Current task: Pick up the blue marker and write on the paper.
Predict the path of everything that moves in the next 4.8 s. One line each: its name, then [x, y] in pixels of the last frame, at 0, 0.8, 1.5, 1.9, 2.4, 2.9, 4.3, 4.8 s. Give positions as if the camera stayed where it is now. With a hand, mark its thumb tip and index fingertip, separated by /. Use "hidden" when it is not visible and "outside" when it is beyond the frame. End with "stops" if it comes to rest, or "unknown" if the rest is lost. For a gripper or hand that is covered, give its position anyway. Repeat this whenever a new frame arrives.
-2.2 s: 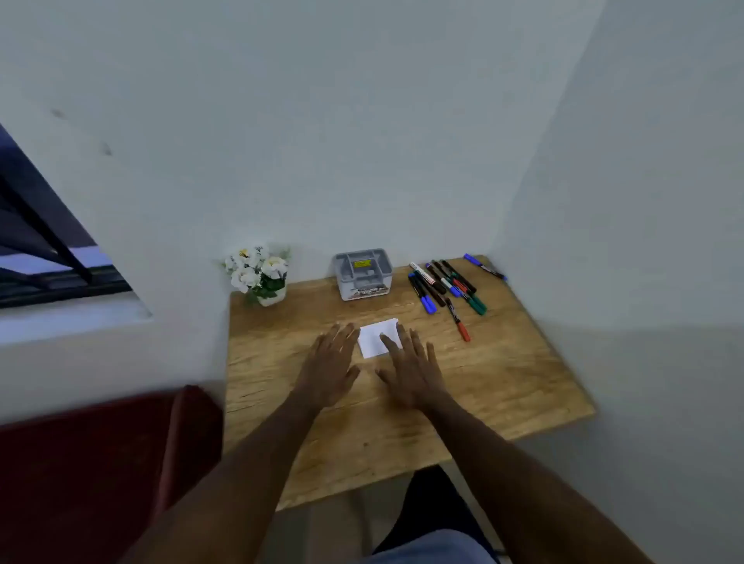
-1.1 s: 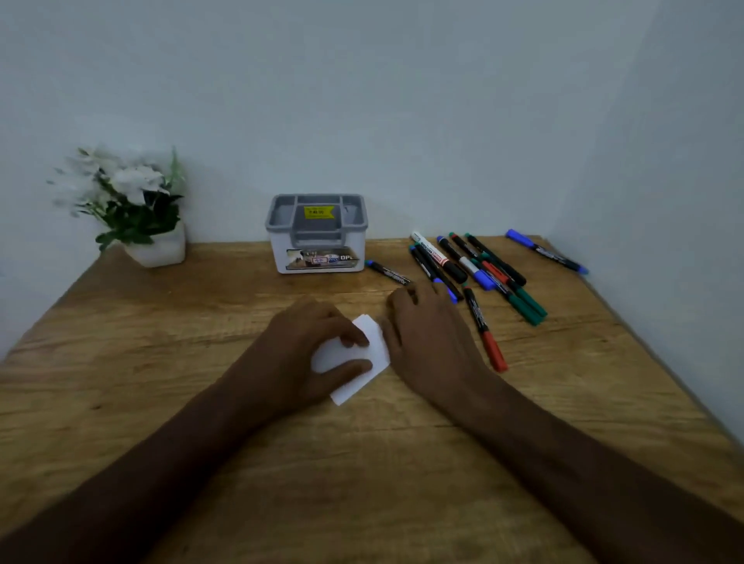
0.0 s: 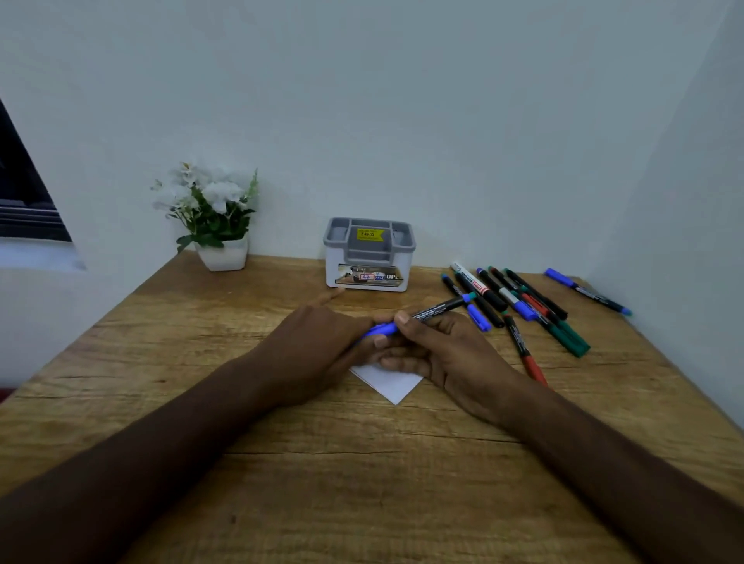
blue marker with black barrel: [423, 315] [416, 311] [431, 315] [430, 331] [416, 336] [415, 338] [425, 327] [427, 326]
blue marker cap: [381, 331] [361, 328] [340, 302] [340, 305] stops
left hand: [382, 334]/[381, 333] [358, 327]/[343, 357] [365, 371]/[353, 347] [358, 365]/[347, 342] [350, 369]/[351, 338] stops
right hand: [398, 313]/[373, 316] [410, 300]/[385, 321] [404, 316]/[392, 325] [380, 356]/[373, 352] [374, 358]/[366, 356] [370, 362]/[365, 361] [380, 349]/[375, 346] [381, 347]/[378, 344]

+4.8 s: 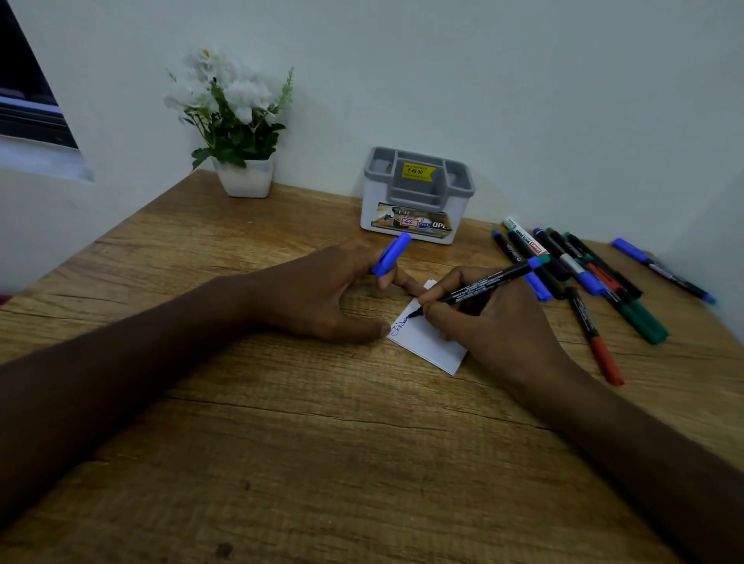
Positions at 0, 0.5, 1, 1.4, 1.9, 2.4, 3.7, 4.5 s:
blue marker with black barrel: [479, 287] [480, 280] [481, 283] [483, 277] [494, 271] [485, 255] [529, 223] [476, 243]
blue marker cap: [392, 254] [392, 254] [392, 254] [392, 253] [393, 254] [390, 252] [404, 266] [414, 266]
left hand: [389, 328]/[388, 288] [388, 326]/[386, 291] [386, 326]/[386, 290] [389, 326]/[389, 287] [390, 330]/[394, 284] [384, 328]/[391, 282] [391, 335]/[411, 298] [407, 263]/[403, 276]
right hand: [427, 305]/[424, 301] [429, 296]/[429, 298] [429, 301]/[426, 301] [433, 290]/[432, 295] [439, 284]/[439, 292] [424, 272]/[424, 277] [468, 233]/[451, 242] [472, 237]/[432, 242]

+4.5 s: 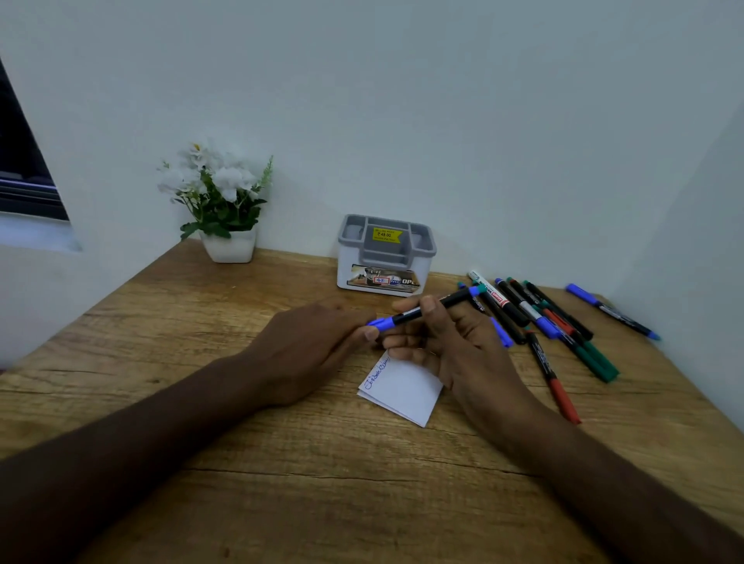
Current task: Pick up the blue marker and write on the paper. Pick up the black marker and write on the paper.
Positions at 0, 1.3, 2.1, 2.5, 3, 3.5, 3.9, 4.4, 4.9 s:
blue marker with black barrel: [423, 310] [420, 223] [424, 242] stops
blue marker with black barrel: [488, 319] [488, 319] [479, 316] [409, 339] [401, 328] [402, 313] [439, 338] [465, 323] [461, 309]
blue marker cap: [502, 334] [502, 334] [413, 348] [365, 355] hidden hidden hidden [347, 348] [349, 348]
left hand: [376, 323]/[375, 332] [388, 382]/[395, 347] [379, 381]/[412, 334] [397, 363]/[410, 328] [395, 345]/[395, 346] [388, 324]/[392, 341] [408, 346]/[410, 334] [392, 383]/[397, 347] [394, 394]/[392, 348]
right hand: [430, 298]/[396, 303] [415, 209]/[434, 220] [494, 323]/[491, 311] [430, 338]/[421, 341] [403, 349]/[399, 349] [389, 354]/[392, 334] [419, 316]/[386, 288] [452, 299]/[405, 314] [419, 321]/[416, 324]

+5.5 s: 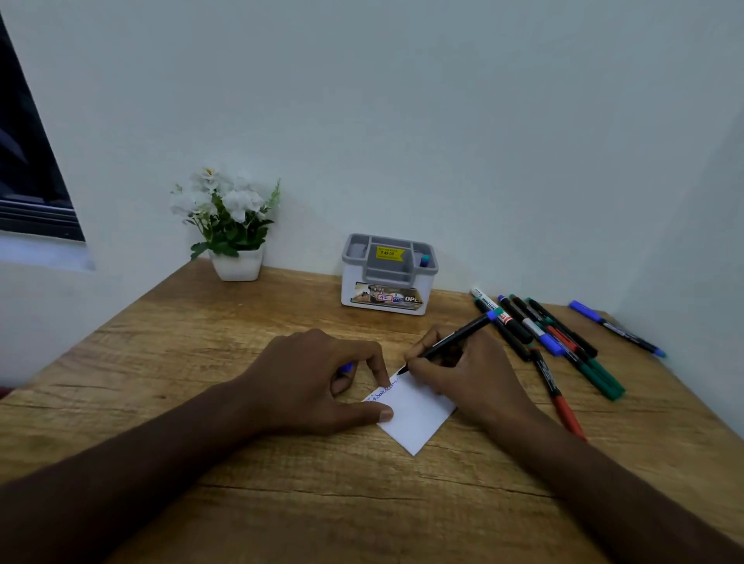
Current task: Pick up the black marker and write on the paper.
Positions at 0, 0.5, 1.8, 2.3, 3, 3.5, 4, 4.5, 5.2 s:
blue marker with black barrel: [451, 341] [453, 342] [460, 336] [463, 334] [473, 342] [433, 351] [427, 355] [404, 366] [366, 271]
left hand: [391, 413]/[384, 374] [392, 414]/[385, 381] [394, 414]/[385, 385] [394, 414]/[384, 383] [397, 413]/[388, 367] [395, 414]/[391, 326] [397, 414]/[391, 325] [397, 398]/[401, 335] [358, 278]/[368, 305]
right hand: [411, 359]/[412, 362] [414, 359]/[416, 367] [423, 351]/[423, 359] [426, 349]/[426, 356] [430, 354]/[427, 348] [407, 354]/[409, 348] [400, 363]/[403, 353] [379, 375]/[390, 375] [379, 370]/[392, 345]

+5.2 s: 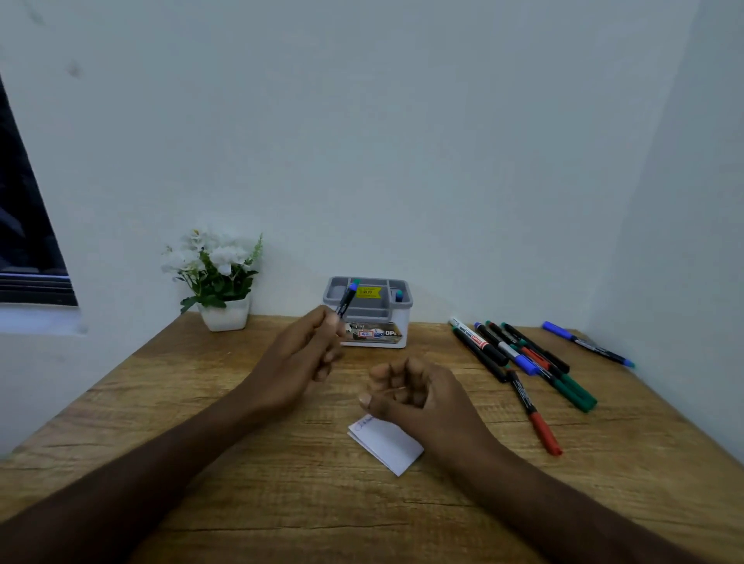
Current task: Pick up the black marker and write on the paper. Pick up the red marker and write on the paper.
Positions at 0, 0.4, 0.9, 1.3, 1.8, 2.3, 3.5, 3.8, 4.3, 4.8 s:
folded white paper: [388, 443] [388, 443] [388, 443] [388, 443] [388, 443] [388, 443] [388, 443] [393, 439] [404, 456] [394, 453]
blue marker with black barrel: [342, 309] [337, 225] [339, 271] [344, 276] stops
red marker with black barrel: [534, 413] [534, 413] [534, 413] [534, 413] [535, 423] [461, 379] [450, 342] [438, 358] [440, 356] [436, 374]
red marker cap: [546, 434] [546, 434] [546, 434] [546, 434] [544, 437] [476, 416] [349, 376] [349, 380] [353, 391] [353, 393]
left hand: [335, 317]/[346, 341] [338, 213]/[338, 220] [343, 275]/[334, 279] [354, 330]/[367, 323] [378, 423]/[397, 404] [376, 419]/[393, 392] [362, 380]/[376, 395] [365, 432]/[365, 398] [367, 441]/[359, 417] [361, 445]/[354, 422]
right hand: [359, 400]/[371, 376] [357, 403]/[365, 395] [359, 406]/[362, 399] [358, 402]/[362, 397] [504, 379]/[504, 366] [445, 372]/[450, 365] [454, 329]/[432, 335] [409, 373]/[410, 358] [409, 374]/[402, 375] [404, 394]/[395, 403]

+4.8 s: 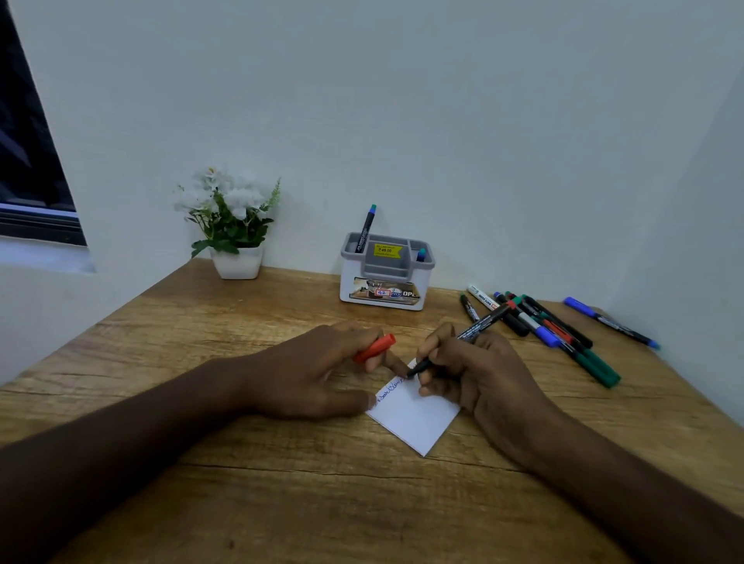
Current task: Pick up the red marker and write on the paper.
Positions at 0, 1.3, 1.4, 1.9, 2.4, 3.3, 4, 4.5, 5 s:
red marker with black barrel: [466, 335] [442, 363] [441, 361] [445, 361] [451, 355] [453, 354] [459, 350] [474, 332] [457, 334]
left hand: [378, 402]/[373, 379] [372, 400]/[385, 371] [371, 400]/[383, 367] [370, 399]/[379, 366] [374, 402]/[399, 369] [374, 402]/[387, 374] [376, 405]/[378, 380] [380, 352]/[413, 362] [379, 355]/[387, 369]
right hand: [427, 354]/[419, 361] [397, 386]/[400, 390] [397, 383]/[397, 388] [399, 384]/[400, 387] [405, 377]/[406, 382] [408, 374]/[410, 381] [409, 365]/[415, 373] [443, 335]/[429, 333] [420, 337]/[420, 335]

